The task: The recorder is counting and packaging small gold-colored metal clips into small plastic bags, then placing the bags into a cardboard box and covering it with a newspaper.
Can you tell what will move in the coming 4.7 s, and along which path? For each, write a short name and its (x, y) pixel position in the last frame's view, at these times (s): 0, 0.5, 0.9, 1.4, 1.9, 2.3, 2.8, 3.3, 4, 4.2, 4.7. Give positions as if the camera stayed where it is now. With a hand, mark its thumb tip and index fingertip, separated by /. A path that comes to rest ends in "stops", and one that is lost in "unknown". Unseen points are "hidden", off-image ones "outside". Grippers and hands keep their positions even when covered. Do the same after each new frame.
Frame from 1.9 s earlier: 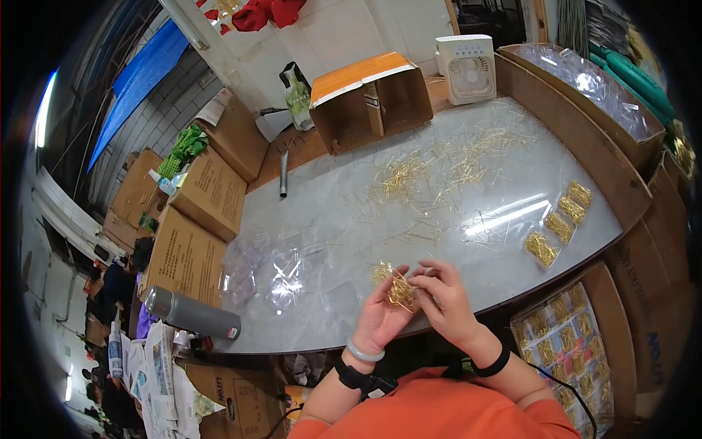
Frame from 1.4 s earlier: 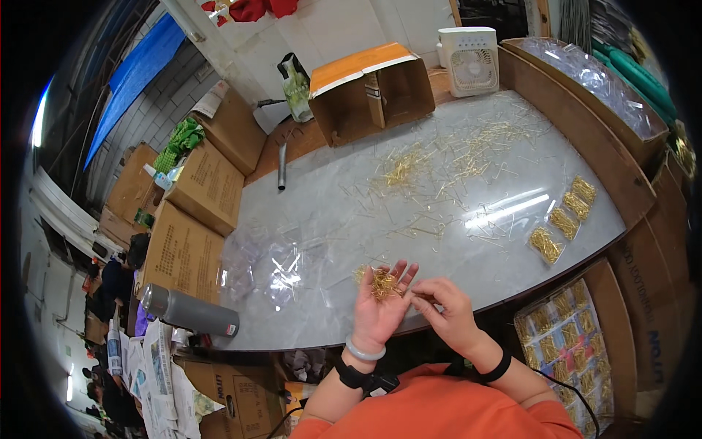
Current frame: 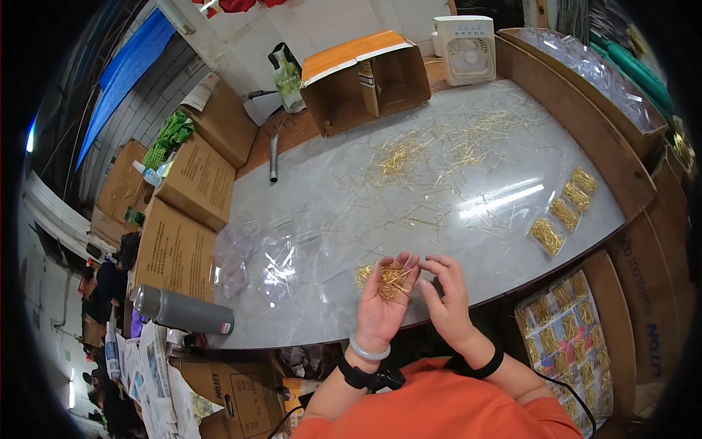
large bunch of gold clips: (385, 280) (384, 286) (380, 289) (387, 293) (380, 286) (361, 286) (366, 285) (365, 288) (398, 302) (401, 301) (405, 302)
left hand: (373, 265)/(390, 259) (376, 273)/(389, 268) (365, 275)/(382, 268) (382, 280)/(396, 273) (353, 273)/(372, 266) (339, 279)/(355, 262) (356, 273)/(364, 264) (352, 274)/(373, 262) (420, 309)/(426, 295) (419, 309)/(426, 299) (421, 315)/(428, 301)
right hand: (422, 283)/(423, 265) (415, 298)/(416, 290) (417, 298)/(420, 285) (407, 304)/(409, 291) (417, 299)/(418, 287) (415, 292)/(411, 283) (400, 294)/(405, 284) (396, 300)/(396, 291) (405, 292)/(397, 279) (411, 283)/(403, 272) (409, 280)/(399, 276)

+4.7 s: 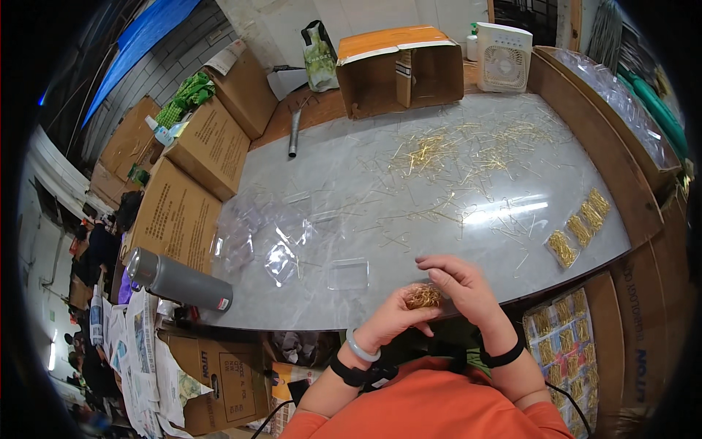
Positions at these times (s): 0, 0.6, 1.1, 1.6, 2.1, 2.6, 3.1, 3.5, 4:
large bunch of gold clips: (422, 296) (412, 297) (413, 286) (422, 306) (429, 309) (428, 317) (431, 319) (427, 312) (413, 304)
left hand: (438, 310)/(445, 298) (426, 309)/(432, 302) (425, 288)/(432, 283) (441, 316)/(443, 302) (439, 330)/(447, 305) (446, 324)/(449, 319) (438, 330)/(451, 321) (432, 321)/(447, 312) (418, 294)/(434, 287)
right hand: (433, 274)/(421, 269) (435, 275)/(423, 271) (434, 278)/(432, 269) (426, 286)/(420, 276) (434, 287)/(432, 283) (421, 296)/(413, 278) (429, 287)/(419, 276) (437, 284)/(431, 279) (428, 299)/(420, 284)

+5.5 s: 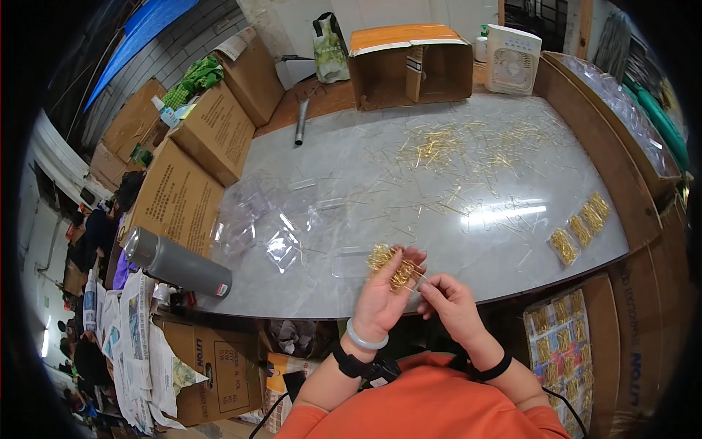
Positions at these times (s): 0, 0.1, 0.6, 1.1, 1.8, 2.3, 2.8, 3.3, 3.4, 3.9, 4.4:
large bunch of gold clips: (395, 268) (402, 273) (398, 276) (412, 277) (422, 285) (432, 319) (420, 301) (415, 296) (410, 295) (435, 268) (413, 279)
small clear plastic tray: (354, 262) (354, 262) (354, 262) (354, 262) (354, 262) (354, 262) (354, 262) (354, 262) (354, 262) (368, 267) (404, 285)
left hand: (396, 256)/(405, 250) (406, 260)/(414, 253) (405, 266)/(413, 265) (428, 284)/(431, 277) (429, 281)/(440, 272) (438, 302)/(453, 307) (398, 265)/(437, 292) (382, 264)/(414, 282) (382, 265)/(415, 280) (363, 274)/(350, 255) (418, 299)/(380, 265)
right hand: (423, 285)/(418, 290) (419, 283)/(416, 288) (414, 296)/(424, 294) (413, 296)/(420, 283) (429, 273)/(419, 260) (417, 295)/(412, 293) (419, 277)/(428, 273) (415, 285)/(419, 279) (419, 277)/(422, 273) (443, 243)/(441, 255) (423, 256)/(425, 257)

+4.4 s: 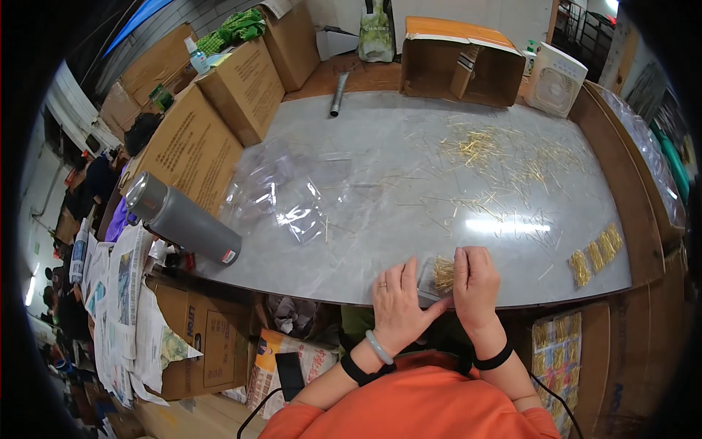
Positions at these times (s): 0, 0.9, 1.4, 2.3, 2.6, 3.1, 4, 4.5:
large bunch of gold clips: (445, 274) (441, 274) (454, 271) (445, 286) (438, 288) (437, 279) (466, 273) (478, 265)
small clear plastic tray: (433, 279) (435, 283) (442, 279) (432, 288) (431, 286) (438, 277) (459, 277) (462, 269)
left hand: (445, 296)/(414, 254) (448, 297)/(427, 251) (448, 303)/(436, 266) (436, 305)/(416, 257) (416, 309)/(397, 238) (407, 286)/(405, 254) (445, 293)/(443, 256) (435, 287)/(435, 260)
right hand: (460, 252)/(461, 254) (446, 257)/(447, 248) (452, 276)/(453, 249) (430, 299)/(440, 265) (420, 310)/(440, 263) (429, 291)/(444, 253) (462, 276)/(469, 247) (461, 269)/(463, 249)

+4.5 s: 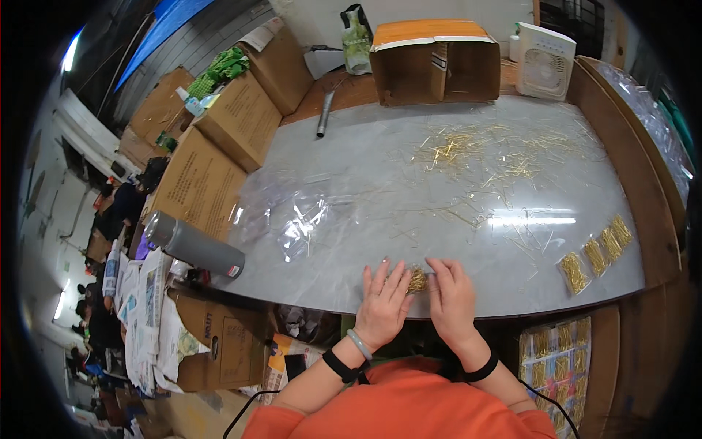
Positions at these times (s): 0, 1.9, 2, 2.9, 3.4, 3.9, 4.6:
large bunch of gold clips: (416, 280) (398, 284) (404, 284) (373, 275) (354, 258) stops
small clear plastic tray: (416, 281) (398, 282) (402, 282) (371, 274) (354, 258) stops
small bunch of gold clips: hidden hidden hidden (472, 223) (441, 250) (445, 278) (428, 280)
left hand: (408, 297)/(406, 271) (413, 304)/(408, 268) (419, 305)/(415, 269) (380, 297)/(375, 263) (399, 324)/(402, 306) (433, 306)/(413, 262) (433, 300)/(422, 253)
right hand: (431, 280)/(432, 260) (454, 294)/(478, 259) (473, 289)/(501, 258) (471, 265)/(487, 232) (442, 280)/(441, 260) (465, 297)/(467, 275) (433, 293)/(434, 262)

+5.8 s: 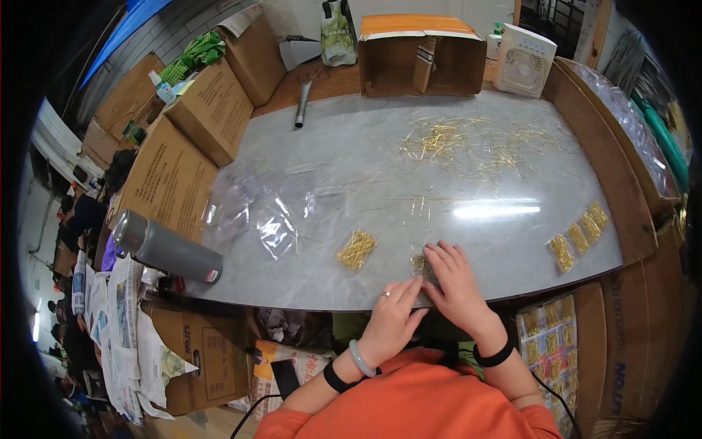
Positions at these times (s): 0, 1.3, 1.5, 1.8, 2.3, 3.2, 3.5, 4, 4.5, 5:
large bunch of gold clips: (356, 249) (356, 249) (356, 249) (356, 249) (356, 249) (355, 300) (390, 342) (396, 326) (388, 350) (394, 287)
small clear plastic tray: (356, 249) (356, 249) (356, 249) (356, 249) (356, 249) (356, 299) (390, 341) (396, 328) (392, 347) (402, 286)
small bunch of gold clips: (419, 263) (430, 272) (420, 271) (430, 273) (416, 277) (418, 276) (413, 278) (400, 317) hidden hidden
left hand: (421, 310)/(418, 277) (425, 300)/(419, 252) (415, 300)/(415, 251) (418, 295)/(421, 260) (406, 289)/(401, 256) (331, 306)/(337, 307) (371, 335)/(377, 337) (384, 316)/(396, 313) (379, 334)/(384, 335) (383, 276)/(382, 264)
right hand: (421, 285)/(431, 248) (437, 289)/(445, 256) (437, 291)/(432, 264) (444, 288)/(434, 262) (432, 283)/(427, 260) (424, 309)/(434, 271) (411, 309)/(425, 267) (405, 342)/(405, 304) (402, 358)/(399, 329) (408, 288)/(406, 272)

